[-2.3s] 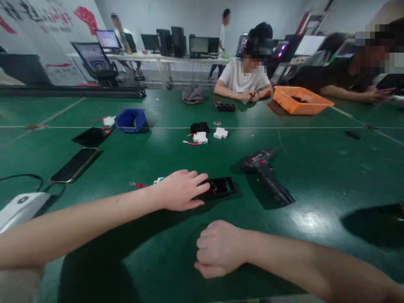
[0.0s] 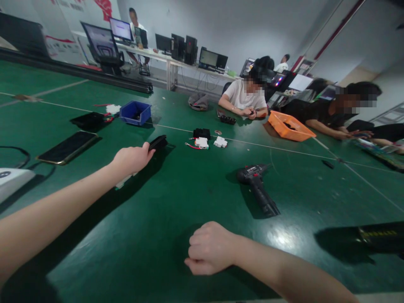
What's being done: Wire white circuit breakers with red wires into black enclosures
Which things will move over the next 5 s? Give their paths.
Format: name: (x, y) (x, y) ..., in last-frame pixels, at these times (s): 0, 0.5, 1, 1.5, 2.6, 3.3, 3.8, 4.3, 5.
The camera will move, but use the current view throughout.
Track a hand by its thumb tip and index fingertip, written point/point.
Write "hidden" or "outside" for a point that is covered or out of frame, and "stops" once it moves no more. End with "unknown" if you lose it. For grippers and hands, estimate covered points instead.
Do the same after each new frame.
black plastic enclosure: (156, 145) (147, 141) (147, 142) (146, 139) stops
red wire with ring terminal: (193, 146) (193, 146) (193, 146) (193, 146) (195, 155) (179, 208) (179, 208) (183, 210) (183, 210)
left hand: (154, 152)/(146, 150) (146, 147)/(138, 149) (148, 148)/(138, 141) (152, 149)/(150, 136) (146, 149)/(149, 136) (147, 147)/(148, 131) (143, 148)/(142, 131) (144, 147)/(143, 133) (143, 151)/(144, 134)
right hand: (186, 263)/(200, 259) (185, 263)/(201, 259) (185, 263)/(200, 259) (187, 263)/(203, 259) (193, 157)/(193, 155) (186, 211)/(183, 208) (187, 209)/(184, 208) (196, 188)/(193, 190) (194, 150)/(198, 142)

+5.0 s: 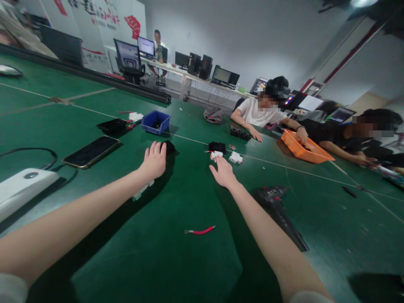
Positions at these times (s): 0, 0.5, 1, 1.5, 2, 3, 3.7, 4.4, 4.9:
black plastic enclosure: (168, 147) (170, 148) (170, 148) (169, 151) (169, 156) (168, 153) (171, 156) (171, 156) (171, 160)
white circuit breaker with orange switch: (217, 156) (213, 196) (209, 208) (208, 210) (211, 211) stops
red wire with ring terminal: (209, 151) (209, 151) (209, 151) (209, 151) (209, 151) (211, 152) (211, 156) (208, 164) (221, 204)
left hand: (162, 160)/(164, 143) (162, 160)/(166, 144) (162, 162)/(166, 144) (160, 160)/(166, 143) (176, 161)/(171, 148) (174, 155)/(170, 146) (175, 158)/(173, 149) (176, 158)/(172, 150) (175, 160)/(169, 155)
right hand: (212, 164)/(215, 156) (217, 220)/(213, 201) (220, 223)/(214, 212) (219, 220)/(213, 214) (219, 188)/(215, 188) (211, 159)/(214, 153) (214, 161)/(213, 160) (214, 163)/(213, 164) (227, 209)/(229, 211)

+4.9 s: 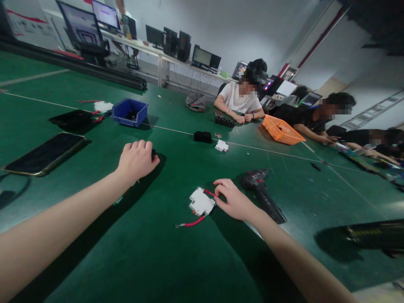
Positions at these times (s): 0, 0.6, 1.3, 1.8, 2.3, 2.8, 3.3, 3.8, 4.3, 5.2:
black plastic enclosure: (153, 155) (129, 152) (126, 157) (127, 157) (154, 161) (153, 161) (153, 161) (153, 162) (154, 163) (156, 166)
red wire with ring terminal: (210, 194) (214, 201) stops
black plastic enclosure: (203, 136) (200, 135) (202, 153) (218, 167) (219, 185) (226, 186) (225, 186) (223, 185) stops
left hand: (158, 155)/(150, 150) (160, 157)/(155, 154) (163, 158)/(157, 156) (162, 160)/(158, 158) (165, 159)/(157, 158) (166, 159)/(157, 160) (165, 159)/(157, 161) (165, 161)/(156, 163) (165, 162)/(158, 160) (164, 163)/(158, 165)
right hand: (216, 198)/(219, 199) (201, 144)/(201, 136) (203, 157)/(205, 151) (219, 173)/(221, 165) (219, 192)/(218, 179) (226, 188)/(224, 176) (225, 188)/(223, 178) (227, 186)/(223, 180) unknown

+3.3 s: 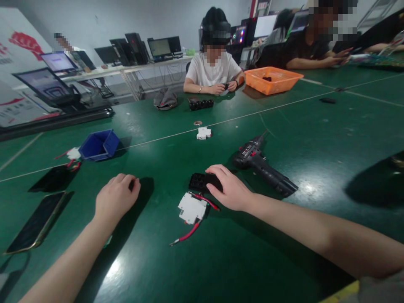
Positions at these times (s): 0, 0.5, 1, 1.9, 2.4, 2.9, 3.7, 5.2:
black plastic enclosure: (132, 185) (133, 186) (134, 187) (137, 189) hidden hidden hidden (115, 201)
white circuit breaker with green switch: (108, 241) (108, 241) (108, 241) hidden hidden hidden hidden (108, 228)
left hand: (138, 179)/(135, 184) (140, 182)/(135, 186) (141, 182)/(136, 182) (140, 184)/(138, 187) (139, 184)/(138, 187) (139, 184)/(139, 187) (139, 183)/(137, 182) (107, 231)/(118, 219)

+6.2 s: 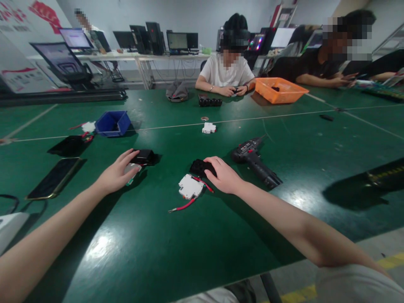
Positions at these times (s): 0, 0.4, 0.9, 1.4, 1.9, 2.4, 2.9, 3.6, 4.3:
black plastic enclosure: (144, 157) (171, 141) (190, 128) stops
white circuit breaker with green switch: (132, 172) (164, 151) (173, 144) (181, 138) stops
left hand: (139, 167)/(139, 151) (169, 147)/(167, 135) (190, 131)/(188, 125) (139, 140)/(130, 137) (163, 126)/(162, 123) (160, 146)/(161, 142) (166, 163)/(168, 158) (172, 208)/(185, 190) (170, 200)/(186, 189)

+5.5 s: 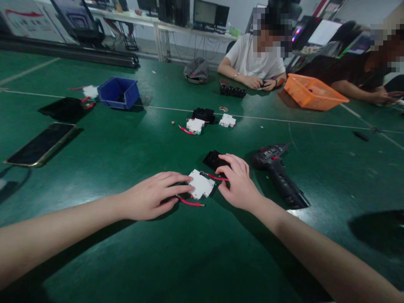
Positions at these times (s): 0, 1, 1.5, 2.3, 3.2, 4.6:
white circuit breaker with orange switch: (201, 185) (201, 186) (202, 185) (201, 184) (200, 185) (194, 198)
red wire with ring terminal: (216, 178) (213, 177) (213, 178) (213, 176) (211, 176) (207, 174)
left hand: (174, 199)/(194, 191) (175, 196)/(189, 181) (175, 196)/(190, 182) (172, 199)/(191, 187) (173, 199)/(191, 185) (176, 196)/(186, 191)
right hand: (224, 183)/(216, 177) (220, 184)/(220, 187) (220, 185)/(221, 187) (220, 183)/(221, 187) (217, 187)/(215, 186) (214, 197)/(210, 198)

